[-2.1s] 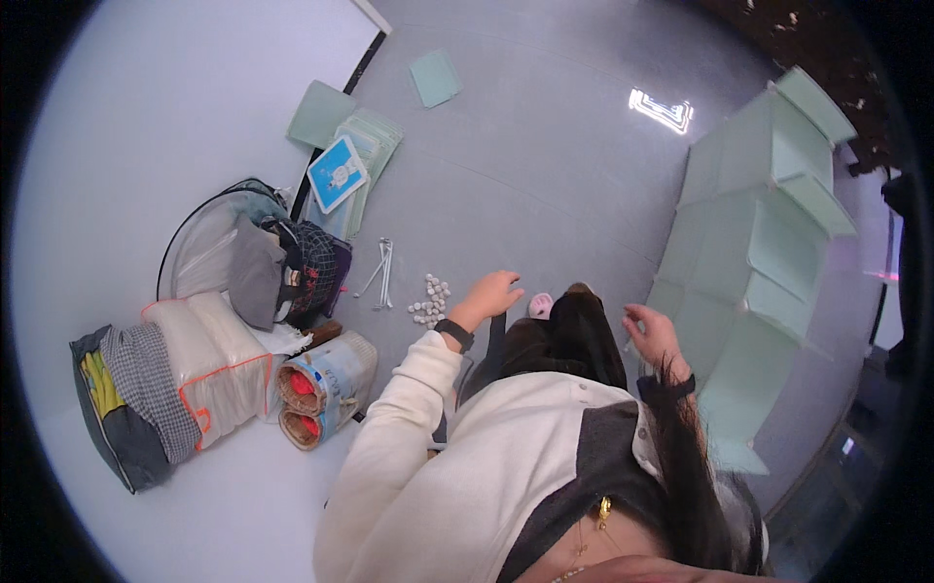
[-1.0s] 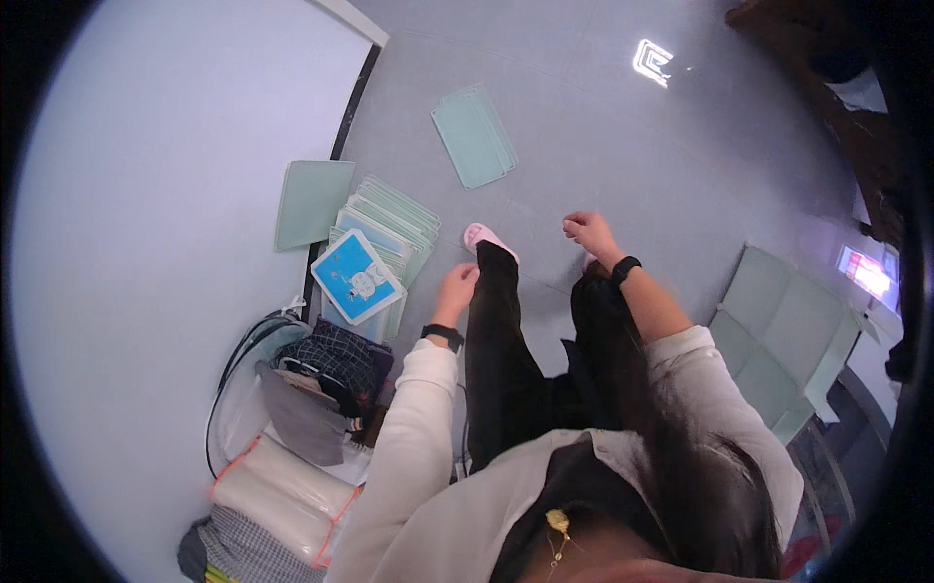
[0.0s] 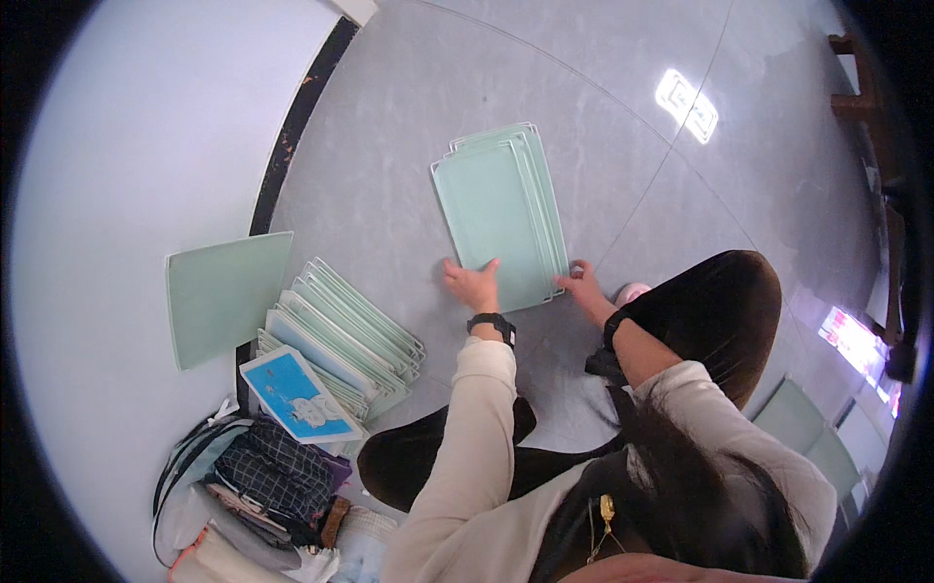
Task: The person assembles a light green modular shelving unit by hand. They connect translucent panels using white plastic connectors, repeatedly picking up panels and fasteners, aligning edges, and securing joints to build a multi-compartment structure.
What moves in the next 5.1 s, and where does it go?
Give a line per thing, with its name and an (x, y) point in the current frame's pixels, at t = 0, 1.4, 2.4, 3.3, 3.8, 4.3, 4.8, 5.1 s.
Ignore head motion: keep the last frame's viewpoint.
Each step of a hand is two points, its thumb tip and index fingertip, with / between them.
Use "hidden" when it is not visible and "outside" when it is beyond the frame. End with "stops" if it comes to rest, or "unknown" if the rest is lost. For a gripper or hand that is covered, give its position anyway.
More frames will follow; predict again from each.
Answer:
stack of light green panels: (501, 219) (796, 562) (831, 500) (816, 526) (837, 495) stops

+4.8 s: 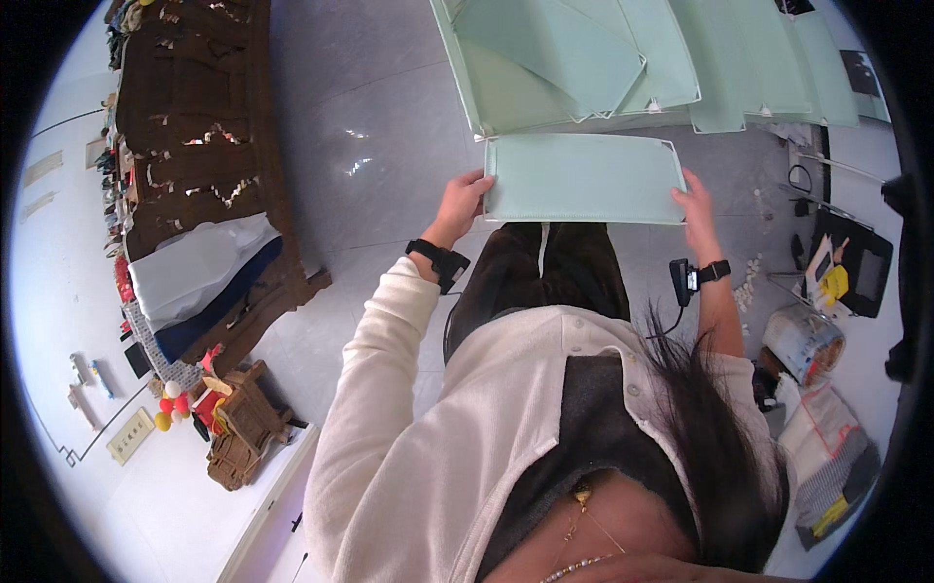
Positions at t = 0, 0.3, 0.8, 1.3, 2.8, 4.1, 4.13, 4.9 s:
light green rectangular panel: (584, 179) (586, 164) (588, 153) (594, 127) (589, 88) (599, 73) (594, 98) (588, 90)
left hand: (491, 178)/(495, 174) (490, 171)/(496, 167) (488, 163)/(490, 157) (484, 156)/(486, 149) (447, 117)/(459, 120) (450, 105)/(449, 109) (457, 100)/(448, 102) (547, 138)/(554, 132)
right hand: (674, 190)/(677, 170) (680, 172)/(681, 153) (684, 155)/(680, 139) (685, 132)/(675, 125) (686, 101)/(685, 103) (679, 82)/(684, 81) (680, 79)/(687, 76) (568, 38)/(582, 29)

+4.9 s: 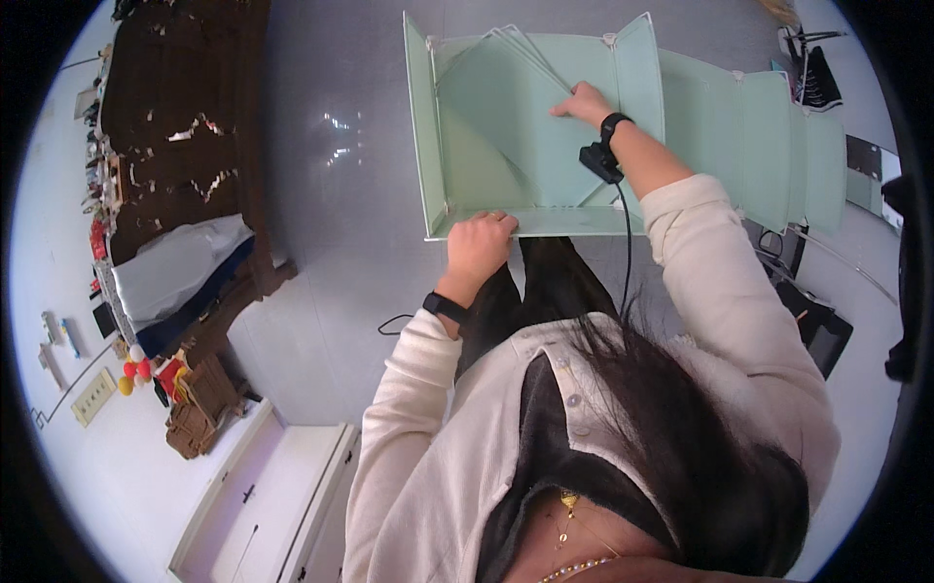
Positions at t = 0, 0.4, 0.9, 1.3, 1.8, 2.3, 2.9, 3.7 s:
stack of light green panels: (525, 117) (566, 92) (532, 114) stops
light green rectangular panel: (540, 222) (543, 218) (539, 217) (546, 214) (547, 214) (531, 221) (567, 224) (624, 242)
light green rectangular panel: (682, 128) (682, 128) (682, 128) (682, 128) (682, 128) (682, 128) (682, 128) (712, 176)
left hand: (500, 233)/(508, 228) (500, 237)/(506, 234) (495, 238)/(501, 236) (495, 239)/(504, 231) (494, 240)/(504, 231) (415, 218)/(405, 204) (402, 189)/(406, 182) (682, 231)/(696, 203)
right hand: (553, 110)/(572, 98) (555, 69)/(562, 59) (595, 203)/(593, 171) (596, 239)/(596, 236) (592, 240)/(592, 235) (609, 240)/(605, 222) (598, 232)/(603, 218) (742, 253)/(737, 256)

